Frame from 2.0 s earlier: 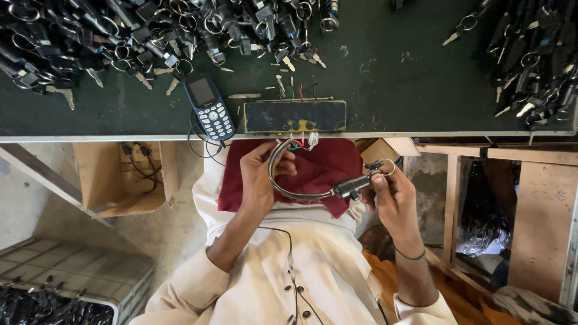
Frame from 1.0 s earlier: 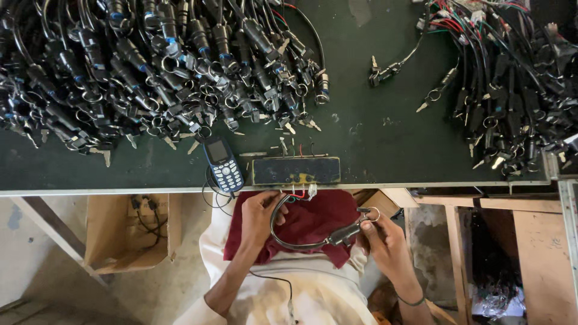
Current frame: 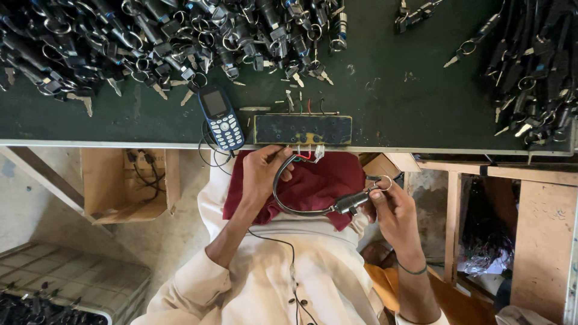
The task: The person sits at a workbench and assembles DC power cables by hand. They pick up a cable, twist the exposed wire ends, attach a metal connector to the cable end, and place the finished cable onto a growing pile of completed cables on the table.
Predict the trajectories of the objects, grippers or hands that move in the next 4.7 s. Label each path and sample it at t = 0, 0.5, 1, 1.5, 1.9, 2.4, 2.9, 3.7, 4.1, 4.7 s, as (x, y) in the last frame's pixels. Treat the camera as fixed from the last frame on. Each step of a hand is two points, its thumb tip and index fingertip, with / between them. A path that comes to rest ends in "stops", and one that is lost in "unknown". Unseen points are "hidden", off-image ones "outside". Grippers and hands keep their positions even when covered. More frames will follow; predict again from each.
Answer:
black ignition switch with cable: (337, 207) (326, 203) (327, 195) (336, 208) (340, 220) (319, 207) (309, 202) (307, 208) outside hidden
black-headed keys on a ring: (379, 183) (367, 182) (356, 183) (373, 191) (405, 204) (398, 185) (355, 204) hidden hidden hidden
left hand: (288, 151)/(292, 156) (285, 183)/(287, 170) (324, 209)/(325, 187) (339, 222)/(336, 198) (343, 230)/(335, 212) (326, 219)/(327, 194) (319, 214)/(319, 190) (335, 239)/(345, 223) (219, 12)/outside (143, 122)/(127, 112)
right hand: (375, 190)/(368, 194) (359, 190)/(356, 193) (351, 190)/(352, 189) (369, 200)/(372, 201) (409, 207)/(412, 197) (391, 193)/(372, 175) (355, 218)/(348, 179) (355, 228)/(336, 219) (441, 149)/(429, 133) (414, 98)/(416, 89)

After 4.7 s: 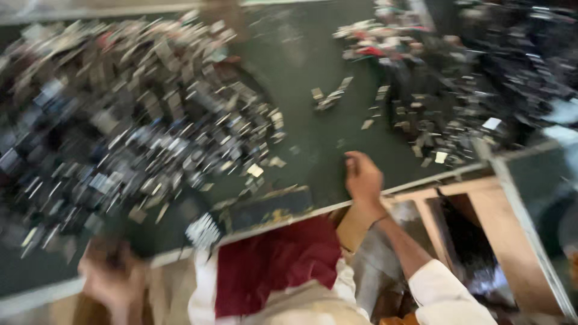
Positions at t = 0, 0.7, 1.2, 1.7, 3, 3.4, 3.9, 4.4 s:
black ignition switch with cable: (336, 96) (336, 96) (336, 96) (336, 96) (262, 260) (294, 253) (293, 261) (296, 273)
left hand: (123, 245)/(107, 241) (247, 93)/(240, 88) (286, 80)/(277, 80) (304, 162)/(299, 165) (252, 213)/(269, 199) (286, 248)/(293, 249) (288, 261)/(294, 259) (293, 260)/(299, 261)
right hand: (351, 158)/(350, 151) (344, 179)/(341, 166) (342, 179)/(340, 166) (395, 121)/(392, 120) (278, 278)/(271, 270) (309, 246)/(302, 243) (294, 251)/(291, 243) (321, 265)/(314, 263)

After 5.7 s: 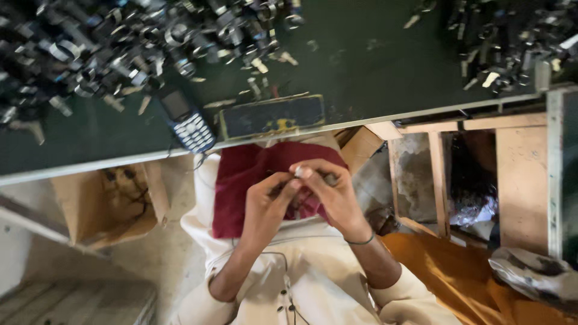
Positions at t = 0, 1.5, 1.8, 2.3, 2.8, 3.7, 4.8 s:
left hand: (298, 183)/(300, 184) (300, 185)/(304, 184) (296, 186)/(300, 185) (291, 181)/(297, 180) (283, 155)/(285, 158) (288, 144)/(285, 147) (284, 138)/(281, 137)
right hand: (306, 173)/(297, 171) (306, 178)/(309, 181) (307, 174)/(306, 177) (304, 171)/(304, 175) (313, 170)/(302, 153) (317, 149)/(311, 163) (299, 143)/(296, 159)

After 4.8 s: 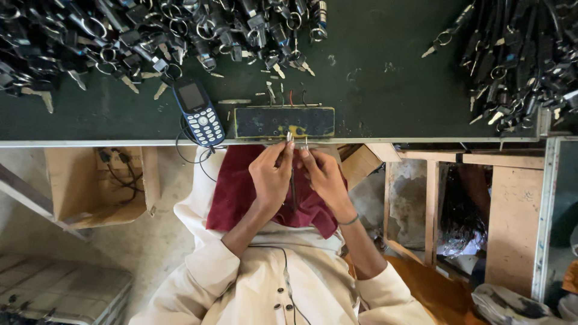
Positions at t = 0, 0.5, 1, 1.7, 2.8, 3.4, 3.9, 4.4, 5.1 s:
black ignition switch with cable: (294, 194) (293, 194) (297, 188) (295, 191) (291, 191) (286, 184) (304, 167) (271, 164) (271, 180)
black-headed keys on a ring: hidden hidden hidden hidden hidden hidden hidden (335, 174) (446, 130)
left hand: (292, 144)/(289, 143) (290, 143)/(287, 145) (282, 152)/(282, 153) (282, 152)/(280, 153) (272, 150)/(272, 153) (274, 141)/(277, 146) (275, 135)/(278, 141) (306, 190)/(320, 171) (329, 198)/(332, 178)
right hand: (305, 151)/(300, 167) (304, 151)/(300, 166) (295, 147)/(292, 155) (294, 147)/(293, 154) (293, 146)/(292, 150) (283, 188)/(275, 184) (306, 194)/(296, 178) (332, 184)/(328, 172) (416, 153)/(418, 140)

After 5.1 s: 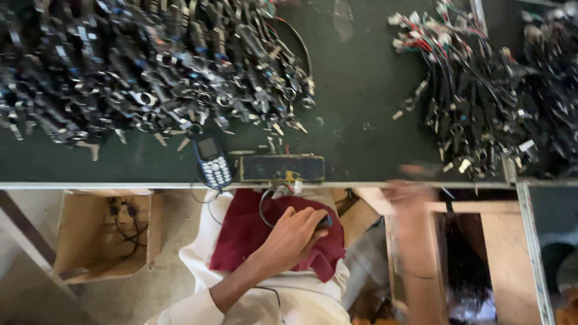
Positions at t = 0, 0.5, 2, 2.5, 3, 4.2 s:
black ignition switch with cable: (271, 218) (265, 215) (333, 274) hidden hidden hidden
black-headed keys on a ring: (415, 172) (325, 207) hidden hidden hidden hidden
left hand: (323, 234)/(324, 216) (319, 233)/(316, 218) (332, 298)/(348, 273) (118, 49)/(131, 16) (145, 126)/(150, 114) (315, 213)/(323, 213)
right hand: (394, 192)/(395, 181) (330, 211)/(324, 190) (376, 224)/(356, 209) (388, 186)/(379, 168) (429, 102)/(453, 93) (335, 189)/(324, 189)

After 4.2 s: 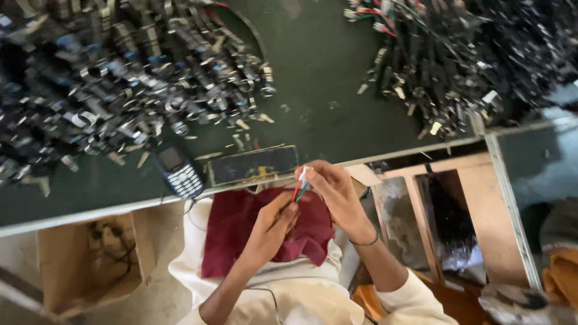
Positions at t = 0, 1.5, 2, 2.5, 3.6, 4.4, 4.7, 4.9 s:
black ignition switch with cable: (297, 197) (280, 216) (283, 219) (284, 223) (281, 221) (284, 226) stops
left hand: (294, 205)/(302, 203) (275, 218)/(282, 223) (284, 220)/(287, 223) (286, 223)/(287, 230) (276, 221)/(282, 222) (283, 224)/(286, 225) (282, 225)/(287, 227) (279, 224)/(282, 225)
right hand: (308, 177)/(298, 178) (301, 216)/(286, 201) (296, 209)/(287, 206) (289, 212)/(288, 215) (288, 216)/(281, 213) (292, 214)/(294, 220) stops

